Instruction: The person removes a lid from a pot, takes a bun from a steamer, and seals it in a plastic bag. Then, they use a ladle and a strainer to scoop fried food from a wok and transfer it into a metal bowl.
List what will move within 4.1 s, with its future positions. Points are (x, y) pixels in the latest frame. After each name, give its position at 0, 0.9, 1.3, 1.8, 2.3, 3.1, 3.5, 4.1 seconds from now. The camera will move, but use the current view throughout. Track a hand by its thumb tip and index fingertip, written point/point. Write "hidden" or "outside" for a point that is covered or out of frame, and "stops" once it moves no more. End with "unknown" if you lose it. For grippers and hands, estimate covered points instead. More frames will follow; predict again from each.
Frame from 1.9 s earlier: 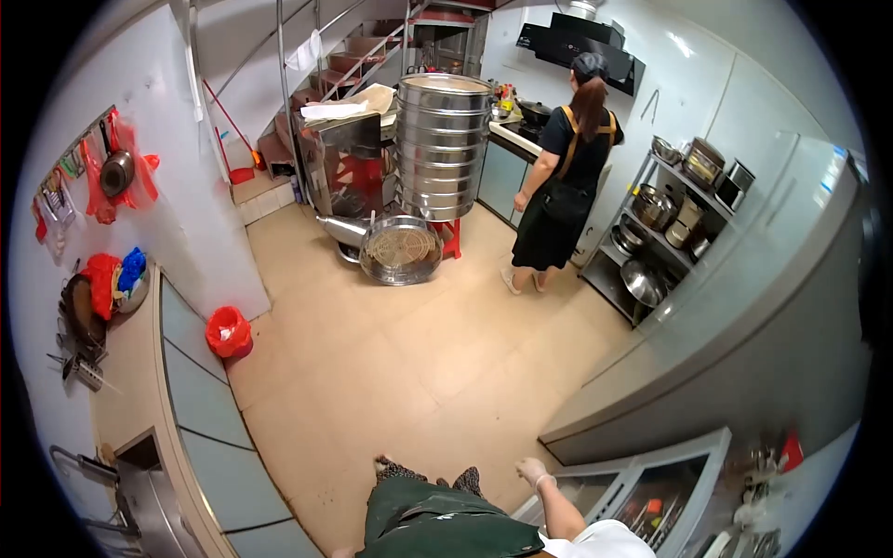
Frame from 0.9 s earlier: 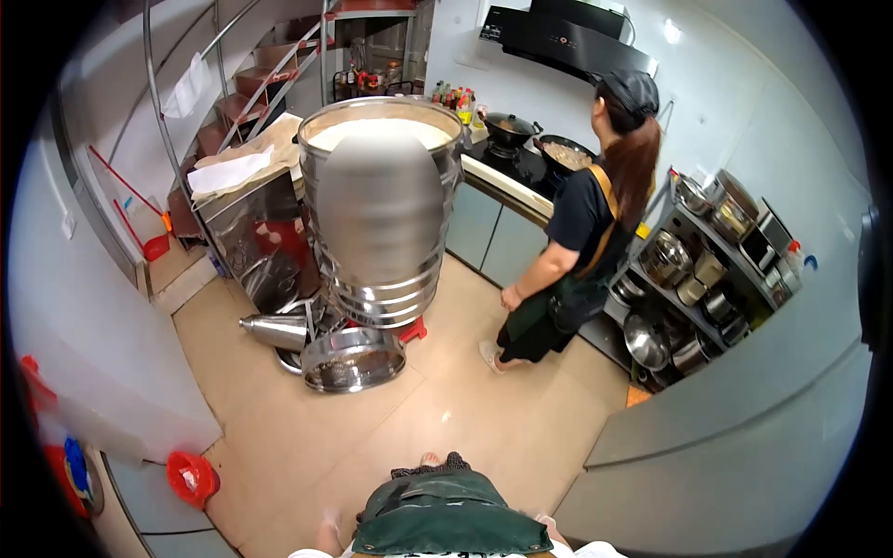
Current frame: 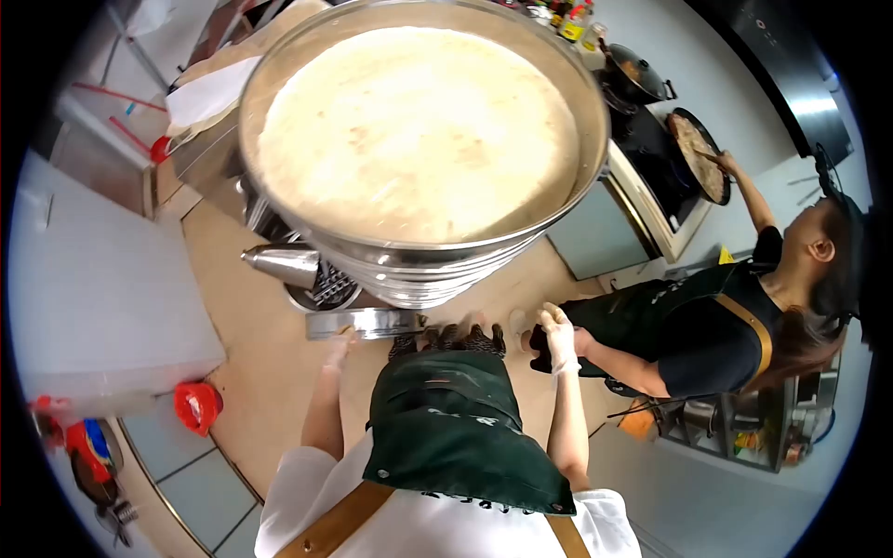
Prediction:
left hand: (352, 329)/(353, 328) (406, 313)/(409, 317) (469, 251)/(469, 255) (469, 266)/(468, 270) (583, 143)/(574, 143) (608, 43)/(599, 50) stops
right hand: (542, 315)/(543, 306) (565, 265)/(561, 264) (579, 267)/(577, 268) (610, 118)/(607, 115) (655, 42)/(659, 42) (676, 85)/(681, 91) (668, 85)/(670, 91) (670, 79)/(672, 79)

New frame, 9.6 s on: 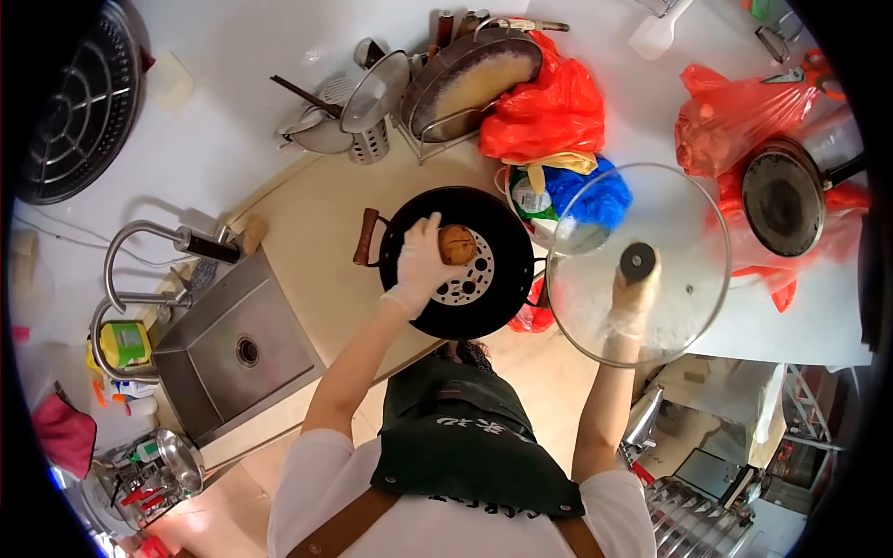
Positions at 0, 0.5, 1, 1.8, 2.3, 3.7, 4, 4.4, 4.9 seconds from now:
glass lid with black knob: (638, 264) (645, 319) (566, 262) (451, 269) (410, 339) hidden hidden hidden hidden
round brown bun: (456, 244) (470, 236) (373, 233) (315, 484) outside outside outside outside outside
left hand: (463, 270)/(435, 214) (472, 250)/(458, 218) (391, 254)/(387, 214) (299, 499)/(299, 466) outside/(292, 543) outside outside outside unknown
right hand: (651, 255)/(643, 244) (662, 309)/(651, 302) (576, 248)/(573, 245) (446, 254)/(451, 242) (360, 342)/(365, 314) outside (157, 537)/(151, 531) (144, 557)/outside (132, 537)/(128, 531)

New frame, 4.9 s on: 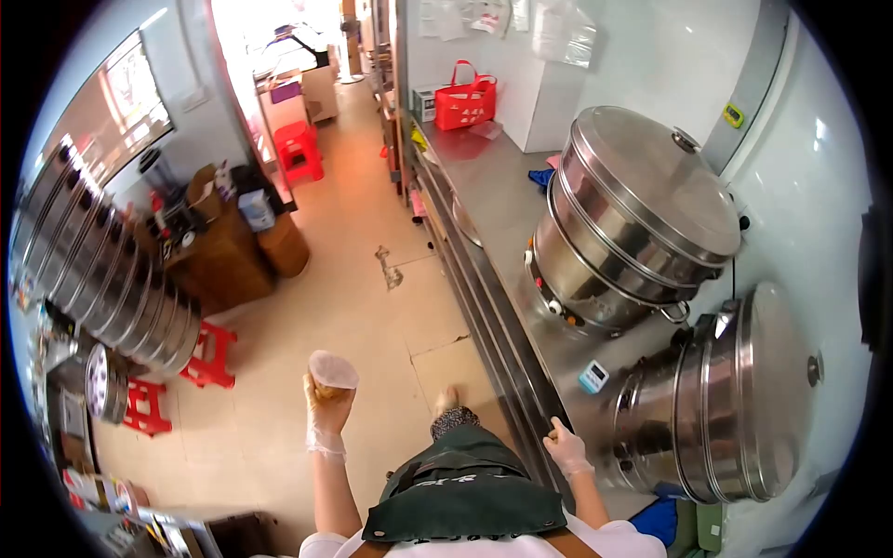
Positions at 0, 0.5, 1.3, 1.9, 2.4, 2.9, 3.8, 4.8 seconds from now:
round brown bun: (377, 404) (391, 186) (477, 153) stops
small clear plastic bag: (487, 130) (487, 130) (487, 130) (480, 137) (472, 125) (466, 109) (459, 112) (454, 113)
right hand: (546, 439)/(555, 418) (483, 245)/(488, 227) (485, 204)/(499, 204) (474, 126)/(487, 129) (480, 121)/(482, 125) (475, 107)/(478, 109) (470, 112)/(470, 113) (457, 114)/(456, 116)

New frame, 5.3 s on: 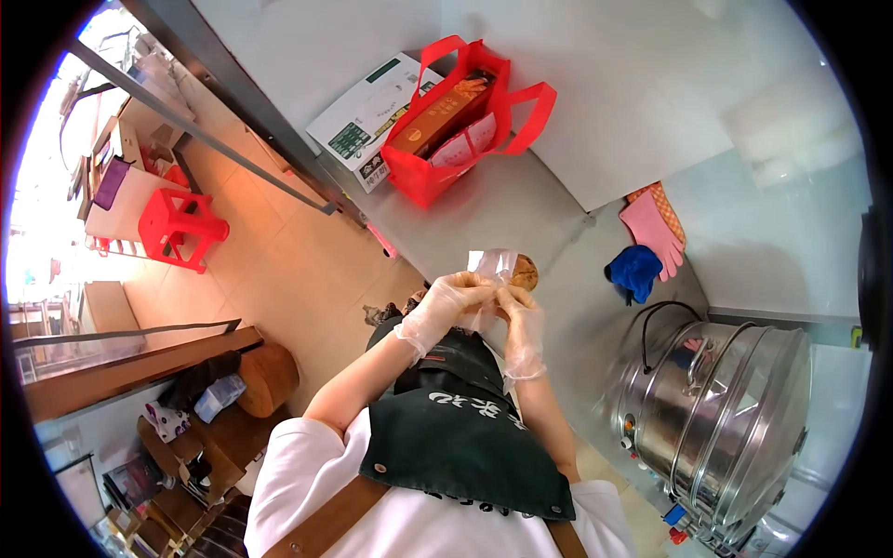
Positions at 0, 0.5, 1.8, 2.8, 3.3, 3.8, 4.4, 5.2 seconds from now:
round brown bun: (520, 272) (520, 272) (520, 272) (520, 272) (520, 272) (514, 268) (523, 280) (488, 287)
small clear plastic bag: (490, 282) (479, 284) (559, 352) (574, 356) (515, 328) (474, 323) (484, 291) (496, 296)
left hand: (490, 287)/(488, 289) (480, 288)/(479, 289) (472, 264)/(483, 234) (532, 337)/(548, 315) (471, 314)/(482, 295) (434, 300)/(447, 276) (458, 277)/(463, 253) (467, 292)/(473, 276)
right hand: (502, 290)/(496, 287) (495, 291)/(488, 291) (568, 333)/(566, 331) (550, 372)/(549, 364) (538, 338)/(536, 324) (505, 286)/(526, 250) (518, 291)/(517, 255) (519, 290)/(529, 277)

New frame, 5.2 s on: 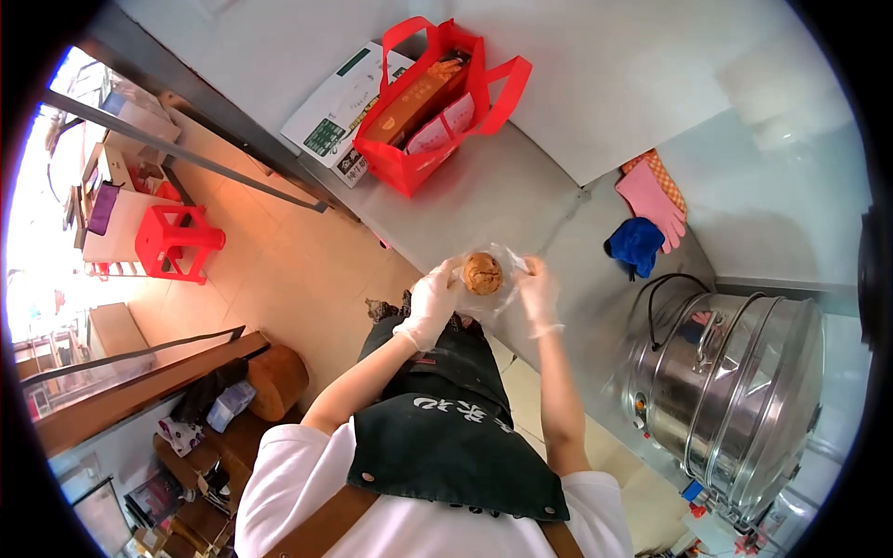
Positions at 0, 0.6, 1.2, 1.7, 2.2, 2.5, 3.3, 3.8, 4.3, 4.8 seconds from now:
round brown bun: (481, 273) (481, 287) (480, 306) (502, 303) (493, 304) (484, 321) (469, 331) (457, 287) (456, 291) (467, 224)
small clear plastic bag: (487, 283) (527, 292) (490, 298) (510, 291) (497, 293) (489, 321) (470, 338) (453, 302) (452, 303) (461, 227)
left hand: (457, 281)/(462, 264) (525, 289)/(530, 249) (475, 346)/(439, 225) (508, 282)/(510, 286) (509, 282)/(497, 270) (497, 285)/(502, 266) (482, 291)/(483, 293) (394, 271)/(399, 280) (398, 261)/(404, 270) (390, 252)/(393, 237)
right hand: (513, 274)/(523, 259) (536, 301)/(561, 265) (541, 287)/(529, 277) (526, 276)/(517, 269) (527, 264)/(510, 275) (523, 269)/(512, 291) (497, 315)/(485, 314) (541, 299)/(526, 305) (516, 289)/(502, 289) (482, 218)/(474, 219)

